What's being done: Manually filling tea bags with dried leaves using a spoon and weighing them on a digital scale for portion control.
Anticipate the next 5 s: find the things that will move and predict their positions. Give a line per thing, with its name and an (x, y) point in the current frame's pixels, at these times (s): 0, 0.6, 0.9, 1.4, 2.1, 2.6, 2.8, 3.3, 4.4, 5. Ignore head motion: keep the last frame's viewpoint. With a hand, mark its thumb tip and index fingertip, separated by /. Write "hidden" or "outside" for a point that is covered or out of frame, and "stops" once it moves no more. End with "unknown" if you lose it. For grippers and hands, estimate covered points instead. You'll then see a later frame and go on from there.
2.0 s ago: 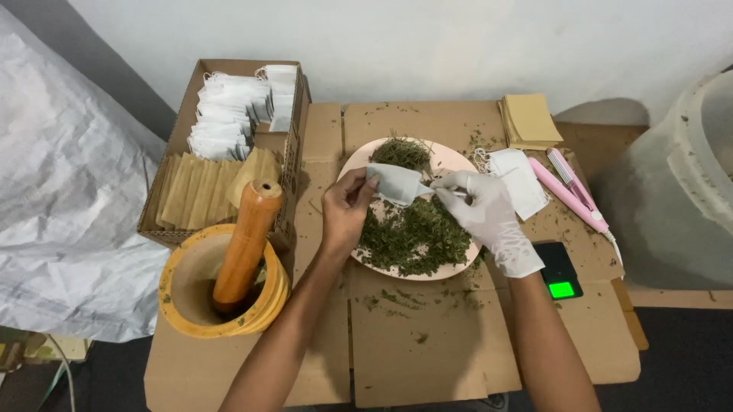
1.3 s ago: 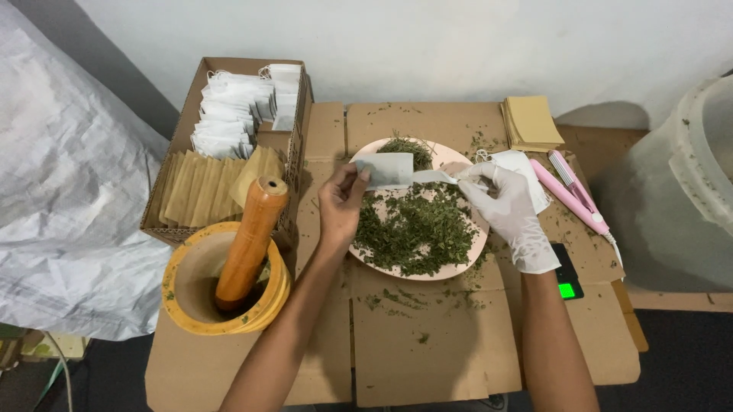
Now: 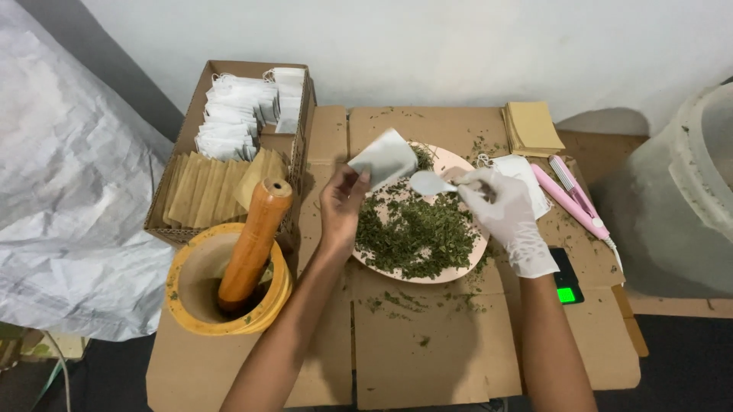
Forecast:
white plastic spoon: (447, 187) (425, 213) stops
white drawstring tea bag: (384, 159) (405, 183) (396, 190) (410, 201) (416, 197) (510, 230) (562, 255) stops
left hand: (366, 169)/(371, 178) (413, 207)/(406, 177) (398, 199)/(399, 185) (405, 198)/(405, 201) (425, 216)/(421, 196) (494, 230)/(492, 228) (544, 240)/(540, 238) (561, 241)/(565, 238) (553, 236)/(552, 235) (551, 233)/(547, 236)
right hand: (455, 191)/(459, 182) (425, 195)/(423, 181) (418, 201)/(417, 189) (423, 197)/(422, 193) (437, 191)/(436, 189) (535, 230)/(549, 222) (588, 261)/(615, 246) (597, 266)/(611, 263) (613, 269)/(615, 263) (606, 266)/(624, 258)

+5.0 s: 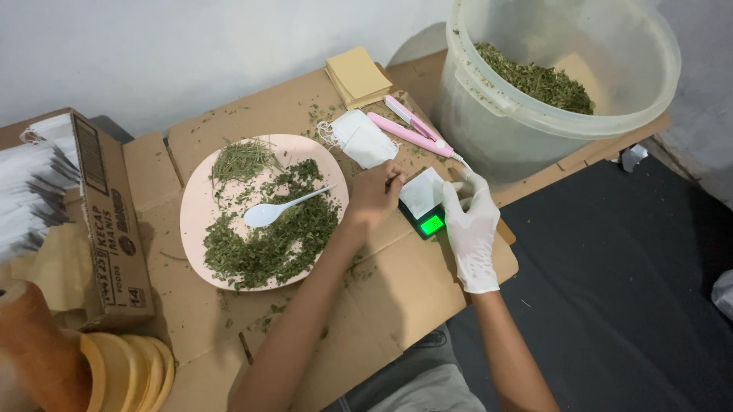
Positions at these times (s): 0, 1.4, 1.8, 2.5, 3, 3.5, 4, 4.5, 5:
white drawstring tea bag: (423, 192) outside outside outside outside outside outside (2, 245) (8, 246)
right hand: (448, 187)/(460, 172) outside outside outside outside outside (3, 264)/(10, 248) (0, 218)/(45, 209) (6, 224)/(26, 227)

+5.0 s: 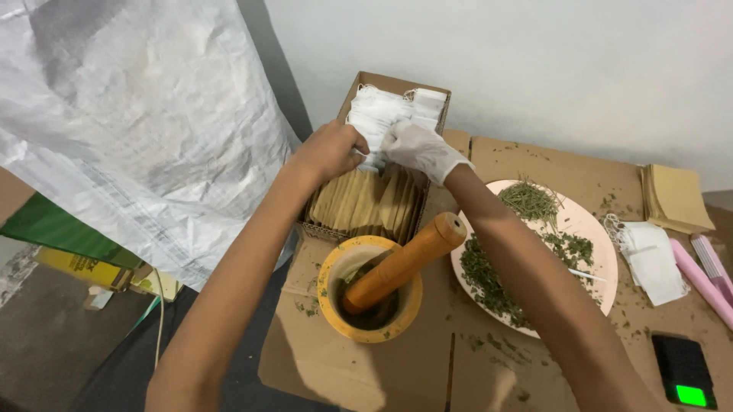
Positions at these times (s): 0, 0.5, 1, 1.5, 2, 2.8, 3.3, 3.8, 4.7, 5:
white drawstring tea bag: hidden hidden hidden (701, 277) (669, 257) (630, 251) (570, 274) (576, 269) (577, 263) (572, 264)
left hand: (359, 157)/(367, 154) (364, 154)/(369, 150) (496, 117)/(520, 57) outside/(703, 386) (676, 315)/(706, 283) (608, 240)/(595, 241) (564, 258)/(557, 254) (570, 255)/(559, 252) (576, 262)/(566, 259) (577, 265)/(570, 254)
right hand: (387, 148)/(385, 154) (405, 126)/(400, 133) (536, 151)/(517, 142) (726, 299)/(722, 276) (668, 285)/(692, 260) (644, 257)/(637, 250) (578, 266)/(584, 259) (592, 267)/(609, 258) (586, 269)/(608, 266) (588, 271)/(601, 271)

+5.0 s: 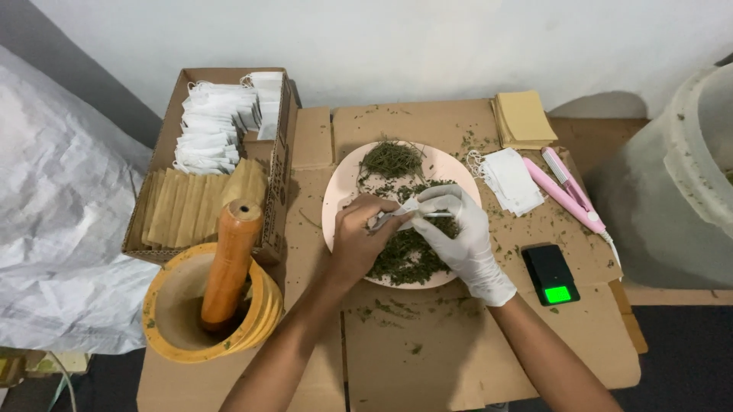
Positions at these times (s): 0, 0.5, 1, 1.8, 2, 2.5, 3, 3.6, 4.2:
white plastic spoon: (428, 214) (428, 214) (424, 214) (419, 213) (417, 213) (429, 197) (455, 199) (464, 207) (438, 196)
white drawstring tea bag: (395, 213) (395, 214) (392, 216) (397, 207) (384, 200) (370, 193) stops
left hand: (406, 211)/(400, 203) (402, 213)/(400, 203) (396, 204)/(399, 196) (402, 216)/(402, 195) (392, 209)/(386, 186) (387, 199)/(368, 174) stops
right hand: (412, 215)/(423, 211) (417, 210)/(418, 213) (403, 228)/(402, 223) (415, 214)/(409, 211) (423, 210)/(421, 201) (441, 202)/(444, 193) (463, 213)/(465, 201) (474, 189)/(471, 192) (452, 193)/(449, 193)

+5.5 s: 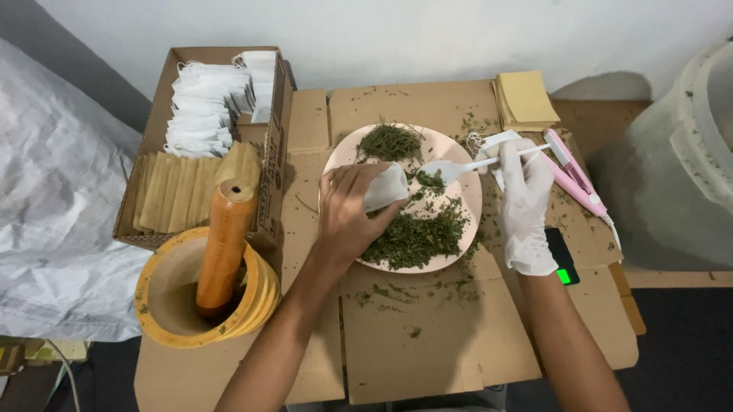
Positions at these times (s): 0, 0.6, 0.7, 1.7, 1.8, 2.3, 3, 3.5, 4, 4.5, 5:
white plastic spoon: (470, 166) (409, 174) (422, 173) (437, 193) (456, 192) (431, 195) (445, 189) (466, 165) (435, 175) (429, 172) (402, 213)
white drawstring tea bag: (386, 188) (384, 188) (378, 189) (357, 170) (358, 168) (359, 171) (369, 177) (389, 190) (394, 195) (391, 192) (352, 167)
left hand: (402, 203)/(388, 167) (403, 201)/(389, 167) (401, 199)/(383, 167) (382, 177)/(357, 150) (383, 178)/(357, 150) (383, 180)/(359, 149) (390, 185)/(368, 153) (409, 203)/(393, 168) (413, 208)/(400, 172) (406, 204)/(393, 169) (371, 174)/(345, 147)
right hand: (502, 142)/(482, 155) (411, 172)/(416, 178) (425, 169)/(428, 175) (453, 179)/(445, 186) (464, 173)/(459, 181) (449, 179)/(439, 187) (470, 164)/(456, 176) (494, 140)/(476, 155) (443, 145)/(440, 158) (438, 148)/(438, 162) (413, 198)/(414, 215)

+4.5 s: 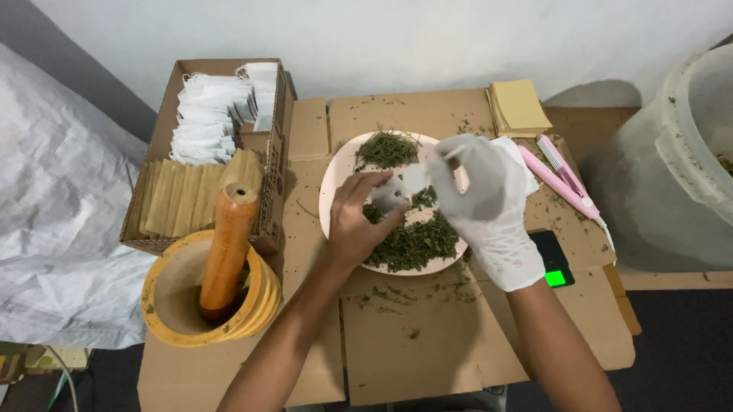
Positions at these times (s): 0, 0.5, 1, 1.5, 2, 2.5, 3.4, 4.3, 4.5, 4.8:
white plastic spoon: (424, 174) (398, 214) (441, 196) (425, 174) (457, 191) (440, 193) (443, 187) (396, 210) (414, 200) (420, 201)
white drawstring tea bag: (388, 195) (350, 171) (359, 176) (361, 179) (360, 183) (366, 184) (394, 203) (346, 168) stops
left hand: (402, 206)/(390, 172) (369, 177)/(343, 152) (374, 183)/(353, 156) (375, 190)/(355, 156) (370, 193)/(356, 157) (376, 198)/(366, 158) (406, 217)/(401, 176) (364, 179)/(341, 150) stops
right hand: (431, 150)/(432, 164) (409, 200)/(410, 216) (459, 186)/(449, 190) (436, 168)/(433, 170) (469, 176)/(464, 180) (457, 172)/(447, 185) (470, 169)/(457, 180) (411, 190)/(408, 199) (430, 182)/(422, 190) (430, 185)/(422, 192)

